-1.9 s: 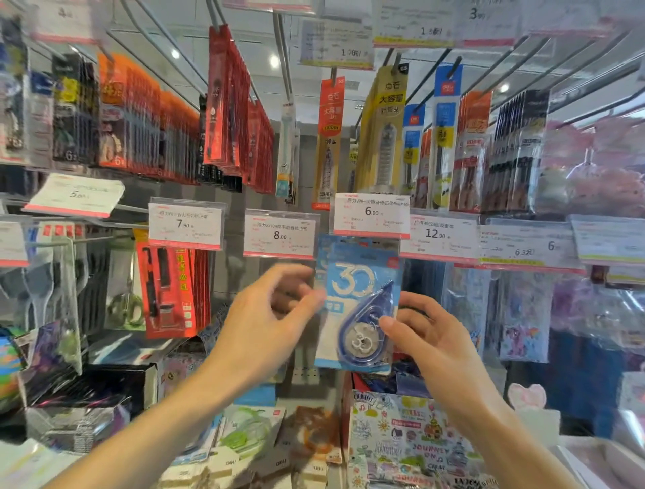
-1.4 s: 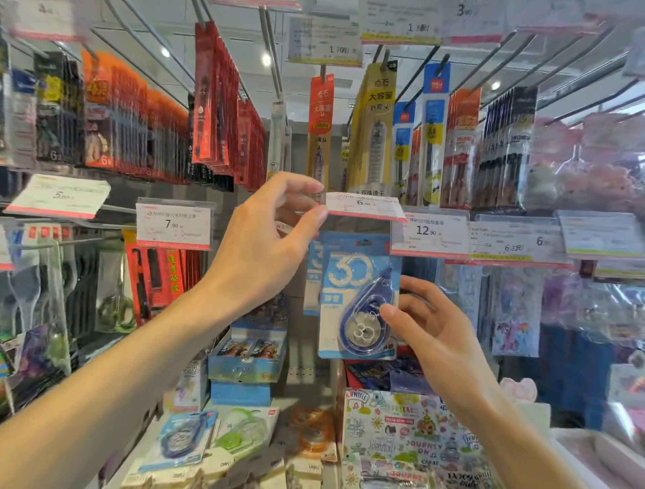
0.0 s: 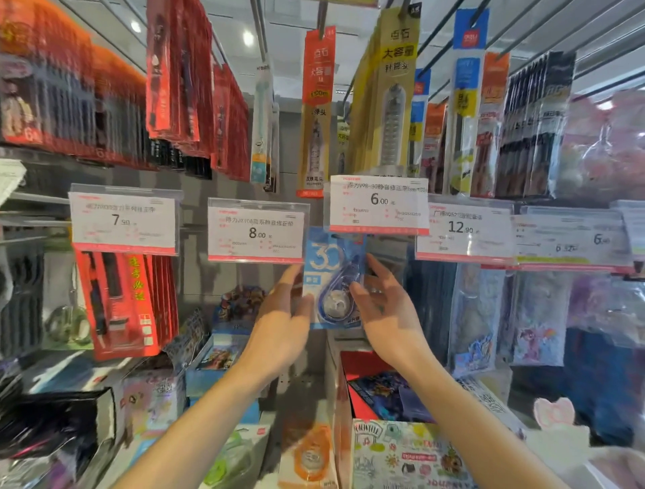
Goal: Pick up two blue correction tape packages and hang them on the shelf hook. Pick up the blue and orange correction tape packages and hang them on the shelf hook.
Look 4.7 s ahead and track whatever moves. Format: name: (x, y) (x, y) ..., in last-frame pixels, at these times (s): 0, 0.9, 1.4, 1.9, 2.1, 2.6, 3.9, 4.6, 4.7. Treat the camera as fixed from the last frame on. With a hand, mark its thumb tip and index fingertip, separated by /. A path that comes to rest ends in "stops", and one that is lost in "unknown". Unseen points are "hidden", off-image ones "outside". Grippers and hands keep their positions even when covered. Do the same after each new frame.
blue correction tape package: (149, 473) (149, 473) (149, 473) (149, 473) (149, 473) (151, 468) (206, 430) (213, 425) (218, 422)
orange correction tape package: (307, 454) (307, 454) (307, 454) (307, 454) (307, 454) (307, 454) (296, 447) (294, 416) (278, 414)
left hand: (306, 293)/(302, 256) (258, 399)/(263, 382) (40, 448)/(41, 430) (112, 468)/(132, 425) (155, 468)/(166, 415) outside/(135, 488) (206, 449)/(202, 406) (215, 437)/(209, 409) (218, 431)/(213, 405)
right hand: (353, 284)/(363, 253) (421, 392)/(408, 393) (242, 444)/(235, 445) (209, 443)/(200, 448) (222, 463)/(209, 469) (208, 478)/(206, 480) (284, 456)/(301, 451) (283, 422)/(302, 400) (270, 423)/(287, 398)

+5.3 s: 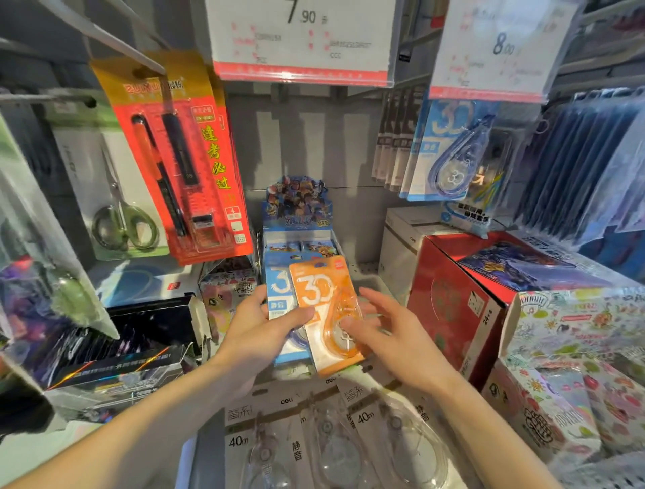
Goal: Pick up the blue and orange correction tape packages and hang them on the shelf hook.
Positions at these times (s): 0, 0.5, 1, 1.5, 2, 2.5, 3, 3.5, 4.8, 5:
blue correction tape package: (285, 313) (284, 298) (355, 274) (556, 196) outside (587, 160) (573, 158) (513, 149) (424, 157) (424, 157)
orange correction tape package: (329, 315) (369, 293) (496, 276) outside outside outside outside outside outside (623, 173)
6.00 price tag: outside outside outside outside outside outside outside (611, 8) outside outside
left hand: (312, 313)/(301, 291) (293, 326)/(280, 290) (373, 318)/(330, 254) (583, 227)/(602, 141) outside outside/(615, 99) (643, 170)/(593, 100) (543, 171)/(532, 147) outside outside
right hand: (345, 322)/(355, 291) (383, 315)/(391, 287) (537, 307)/(517, 254) outside outside outside outside outside outside outside

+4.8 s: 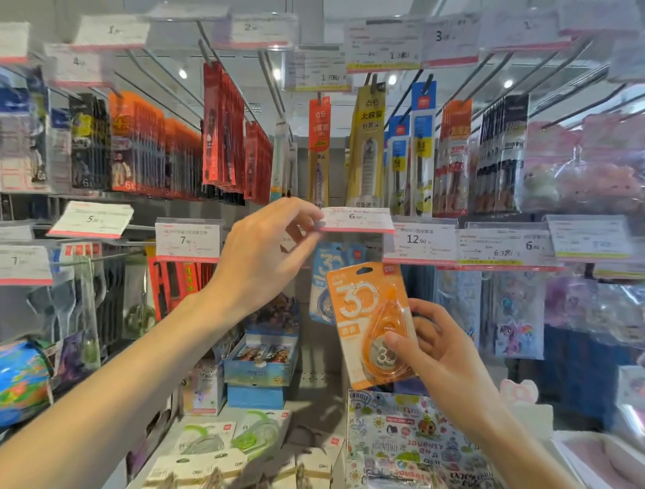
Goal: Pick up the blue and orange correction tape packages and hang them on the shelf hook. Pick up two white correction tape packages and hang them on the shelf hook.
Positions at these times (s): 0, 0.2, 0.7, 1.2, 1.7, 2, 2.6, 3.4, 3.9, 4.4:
orange correction tape package: (373, 325) (358, 306) (352, 299) (343, 292) (339, 287) (344, 278) stops
left hand: (316, 233)/(320, 219) (316, 228)/(321, 221) (315, 236)/(320, 228) (320, 302)/(315, 268) (319, 296)/(316, 267) (299, 304)/(301, 293) (241, 413)/(241, 397) (147, 480)/(154, 454) outside/(179, 457) outside/(173, 445)
right hand: (391, 339)/(397, 306) (372, 323)/(381, 294) (362, 307)/(378, 281) (353, 296)/(369, 263) (356, 290)/(358, 280) (389, 306)/(389, 301) (366, 423)/(358, 426) (253, 464)/(258, 455) outside/(260, 470) outside/(227, 481)

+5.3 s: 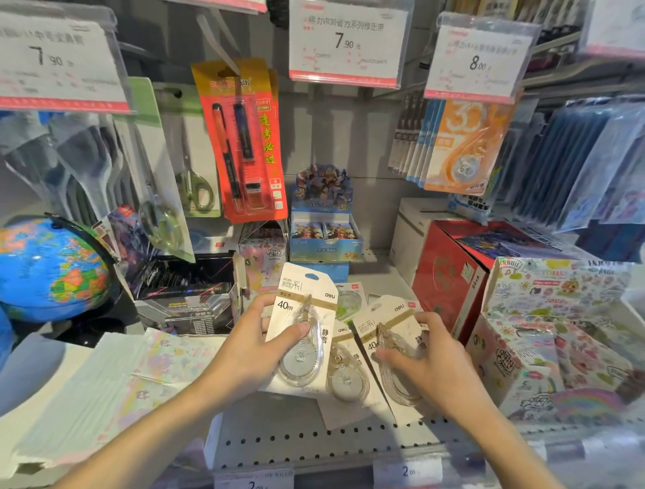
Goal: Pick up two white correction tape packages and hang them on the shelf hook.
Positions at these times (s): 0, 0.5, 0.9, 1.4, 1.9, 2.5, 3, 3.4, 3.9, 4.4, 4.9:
white 40m correction tape package: (300, 331) (306, 271) (363, 215) (371, 186) (364, 134) (357, 135) (354, 160) (378, 197) (430, 211) (451, 197) (414, 159)
white 40m correction tape package: (396, 353) (397, 279) (487, 208) (519, 168) (446, 171) (403, 163) (375, 168) (367, 156) stops
8.00 price tag: (478, 60) (478, 60) (478, 60) (506, 48) (507, 13) (492, 34) (476, 65) (476, 65) (476, 65) (474, 66) (503, 33)
left hand: (304, 327)/(292, 300) (308, 269)/(297, 231) (400, 207)/(396, 163) (480, 167)/(449, 105) (462, 115)/(421, 52) (428, 126)/(403, 58) (412, 151)/(380, 111) (417, 192)/(390, 161) (452, 190)/(442, 155) (420, 91)/(439, 42) (470, 38)/(460, 19)
right hand: (373, 351)/(404, 318) (399, 280)/(404, 250) (506, 205)/(516, 180) (605, 157)/(572, 128) (494, 159)/(496, 144) (451, 144)/(447, 116) (420, 137)/(424, 127) (452, 178)/(442, 175) (484, 192)/(476, 188) (506, 172)/(503, 163) (464, 145)/(465, 127)

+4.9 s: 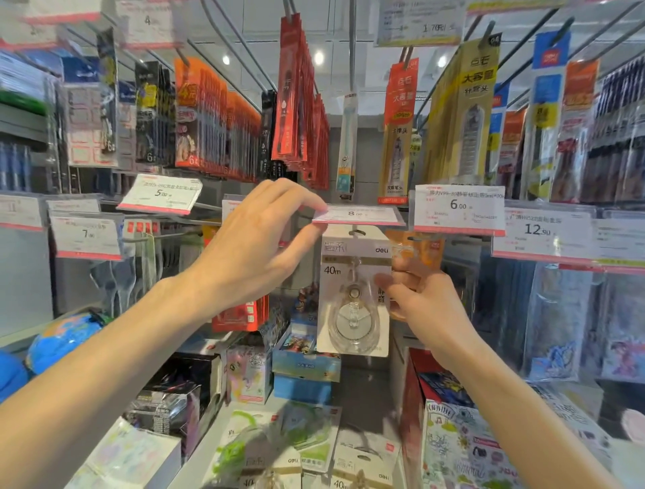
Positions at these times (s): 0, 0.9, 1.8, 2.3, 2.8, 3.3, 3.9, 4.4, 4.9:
white 40m correction tape package: (354, 290) (344, 295) (344, 285) (350, 277) stops
white 40m correction tape package: outside outside outside outside outside outside outside (264, 440) (282, 446)
white 40m correction tape package: (360, 471) (360, 471) (360, 471) (360, 471) (360, 471) (360, 471) (360, 471) (360, 471) outside
8.00 price tag: (359, 215) (355, 234) stops
left hand: (319, 223)/(321, 209) (330, 301)/(317, 259) (340, 283)/(326, 249) (310, 300)/(310, 289) (234, 385)/(230, 373) (225, 447)/(230, 424) (250, 488)/(258, 433) (249, 449)/(257, 428) (277, 457)/(283, 428)
right hand: (384, 284)/(376, 270) (368, 275)/(376, 261) (355, 289)/(363, 254) (389, 310)/(389, 301) (358, 394)/(353, 388) (304, 458)/(303, 451) (272, 488)/outside (288, 446)/(298, 424) outside/(357, 486)

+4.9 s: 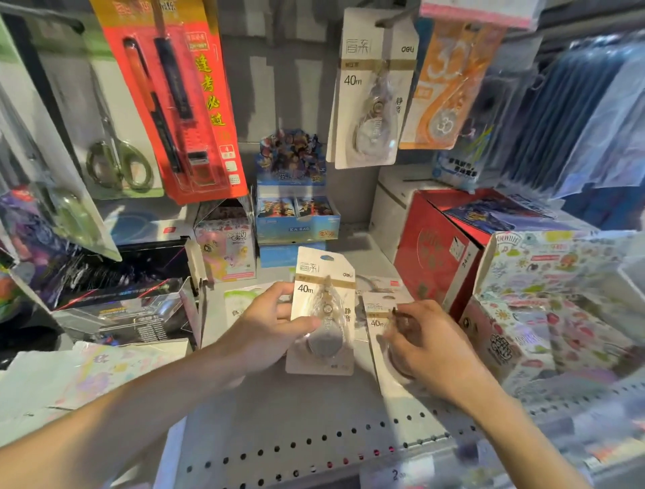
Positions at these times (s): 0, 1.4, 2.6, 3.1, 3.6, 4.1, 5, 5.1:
white 40m correction tape package: (322, 312) (330, 213) (551, 74) (519, 24) (488, 51) (425, 93) (481, 153) (491, 148)
white 40m correction tape package: (393, 343) (436, 226) (588, 117) (518, 85) (450, 101) (390, 106) (485, 6) (485, 6)
8.00 price tag: (482, 10) (482, 10) outside outside outside outside stops
left hand: (320, 323)/(310, 295) (308, 238)/(295, 188) (479, 117)/(443, 17) (444, 74)/outside (413, 103)/outside (383, 135)/(336, 68) (446, 151)/(447, 108) (436, 114)/(423, 66)
right hand: (385, 330)/(393, 321) (420, 237)/(438, 193) (542, 134)/(571, 83) (481, 95)/(504, 53) (438, 94)/(473, 16) (390, 100)/(413, 53) (464, 168)/(454, 136) (507, 153)/(484, 121)

